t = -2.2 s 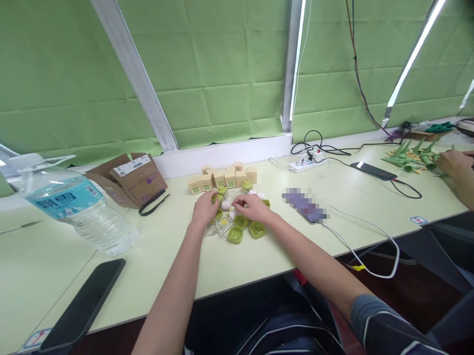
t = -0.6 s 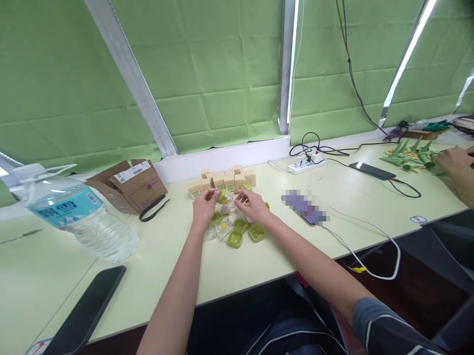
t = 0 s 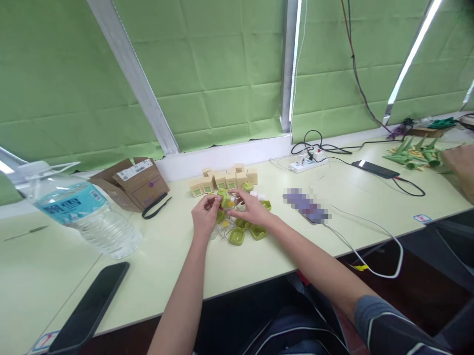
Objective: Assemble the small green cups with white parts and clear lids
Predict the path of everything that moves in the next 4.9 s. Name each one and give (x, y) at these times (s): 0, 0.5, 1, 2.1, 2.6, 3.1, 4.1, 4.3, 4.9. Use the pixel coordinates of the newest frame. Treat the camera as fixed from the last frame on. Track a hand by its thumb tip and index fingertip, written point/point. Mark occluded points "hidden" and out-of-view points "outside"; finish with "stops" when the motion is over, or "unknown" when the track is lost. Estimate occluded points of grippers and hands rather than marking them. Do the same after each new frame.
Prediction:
small white rounded part: hidden hidden hidden (237, 206) (237, 206) (235, 205) (227, 199) stops
clear plastic lid: (236, 205) (240, 206) (240, 205) (241, 206) (240, 206) (239, 205) (241, 197) (243, 196) (260, 189)
left hand: (221, 197)/(220, 199) (224, 200)/(224, 201) (223, 201)/(224, 207) (224, 202)/(224, 208) (224, 202)/(224, 207) (222, 202)/(223, 207) (214, 199)/(215, 204) stops
right hand: (228, 213)/(228, 192) (229, 213)/(227, 193) (230, 214)/(226, 194) (229, 215)/(226, 197) (229, 215)/(226, 197) (230, 215)/(226, 196) (236, 202)/(238, 188) (237, 201)/(238, 186) (254, 191)/(255, 189)

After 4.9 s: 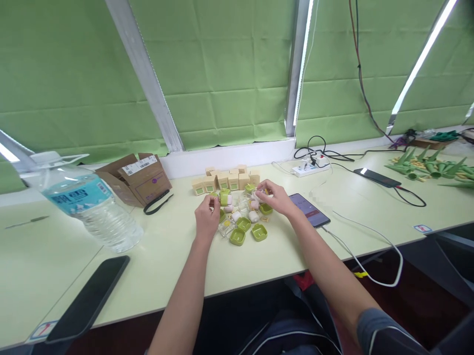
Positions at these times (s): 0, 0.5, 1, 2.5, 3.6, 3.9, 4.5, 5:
small green cup: (224, 198) (224, 199) (226, 200) (230, 206) stops
small white rounded part: (230, 198) (232, 199) (233, 200) (237, 204) (236, 202) (235, 203) stops
clear plastic lid: (262, 191) (275, 215) stops
left hand: (217, 199)/(218, 204) (219, 199)/(219, 204) (220, 199)/(220, 205) (225, 201)/(226, 204) (231, 204)/(229, 196) (231, 205)/(230, 195) (230, 203)/(231, 198) (232, 205)/(232, 199)
right hand: (256, 193)/(258, 191) (272, 219)/(277, 218) (269, 226)/(275, 218) (230, 209)/(231, 206) (231, 209)/(231, 195) (232, 209)/(229, 195) (231, 211)/(228, 196) (231, 212)/(229, 200)

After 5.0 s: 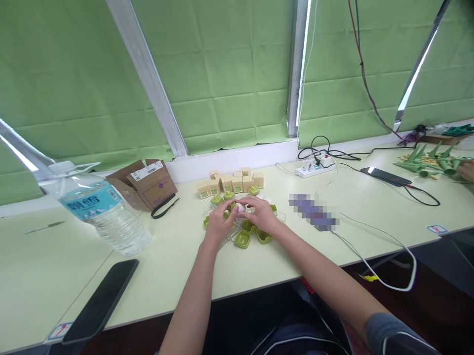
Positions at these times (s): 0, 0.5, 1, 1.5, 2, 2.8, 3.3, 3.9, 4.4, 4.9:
right hand: (236, 214)/(233, 202) (237, 214)/(234, 204) (236, 213)/(234, 205) (237, 214)/(234, 205) (237, 210)/(237, 201) (239, 207)/(236, 200) (239, 207)/(237, 204) (240, 206)/(239, 203) (240, 205)/(239, 203) (243, 203)/(242, 200)

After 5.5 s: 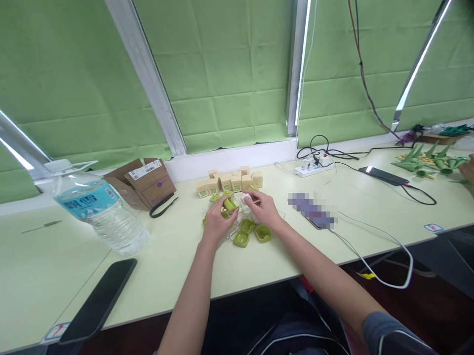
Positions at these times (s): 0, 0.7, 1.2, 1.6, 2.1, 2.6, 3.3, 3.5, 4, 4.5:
small green cup: (229, 205) (215, 200) (210, 200) (212, 201) (212, 201) (214, 201) (223, 203) (225, 202) (230, 205) (233, 207)
small white rounded part: (247, 198) (243, 203) (238, 205) hidden hidden hidden hidden hidden hidden hidden
left hand: (237, 209)/(231, 197) (223, 202)/(216, 194) (218, 200)/(212, 193) (219, 200)/(213, 194) (220, 201)/(215, 195) (222, 201)/(216, 196) (230, 204)/(224, 194) (234, 207)/(225, 194) (234, 210)/(229, 200) (238, 212)/(236, 201)
right hand: (245, 198)/(241, 194) (240, 207)/(238, 196) (237, 208)/(233, 201) (227, 206)/(224, 204) (223, 205)/(221, 206) (225, 205)/(223, 206) (239, 201)/(234, 201) (243, 202)/(238, 203) (237, 208)/(234, 208) (239, 207)/(237, 209)

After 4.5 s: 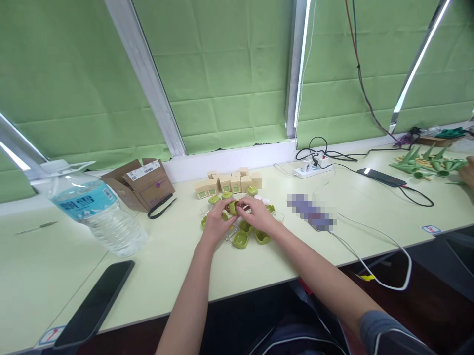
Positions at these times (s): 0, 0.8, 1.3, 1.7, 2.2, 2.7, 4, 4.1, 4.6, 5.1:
small green cup: (232, 208) (237, 204) (236, 206) (235, 206) (236, 206) (234, 208) (233, 207) (233, 207) (231, 206) (222, 201)
left hand: (237, 213)/(235, 202) (232, 208)/(233, 205) (232, 209)/(233, 208) (231, 209)/(234, 205) (233, 213)/(234, 199) (236, 214)/(237, 201) (233, 214)/(235, 200) (233, 214)/(235, 200) (229, 213)/(231, 199) (224, 208)/(221, 195)

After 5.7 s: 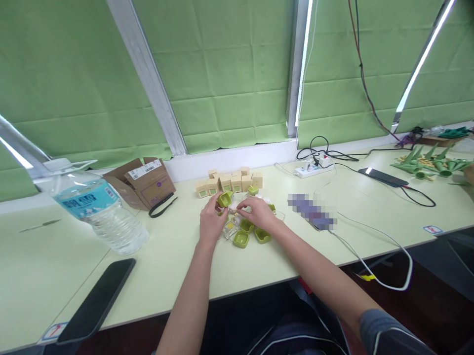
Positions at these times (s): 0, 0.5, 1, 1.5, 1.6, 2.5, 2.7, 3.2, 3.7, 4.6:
small green cup: (224, 200) (224, 200) (222, 200) (193, 210) (193, 214) (204, 219) stops
left hand: (225, 208)/(223, 194) (225, 208)/(223, 194) (227, 206)/(218, 196) (199, 215)/(190, 207) (197, 217)/(190, 211) (197, 221)/(189, 213) (197, 215)/(196, 207) (216, 200)/(214, 196) (216, 200)/(213, 196) (228, 187)/(220, 187)
right hand: (238, 211)/(237, 212) (239, 211)/(237, 212) (239, 210)/(237, 213) (239, 210)/(237, 213) (239, 210)/(238, 213) (237, 212)/(236, 215) (237, 212)/(235, 215) (236, 212)/(235, 216) (235, 213)/(234, 216) (237, 205)/(235, 198)

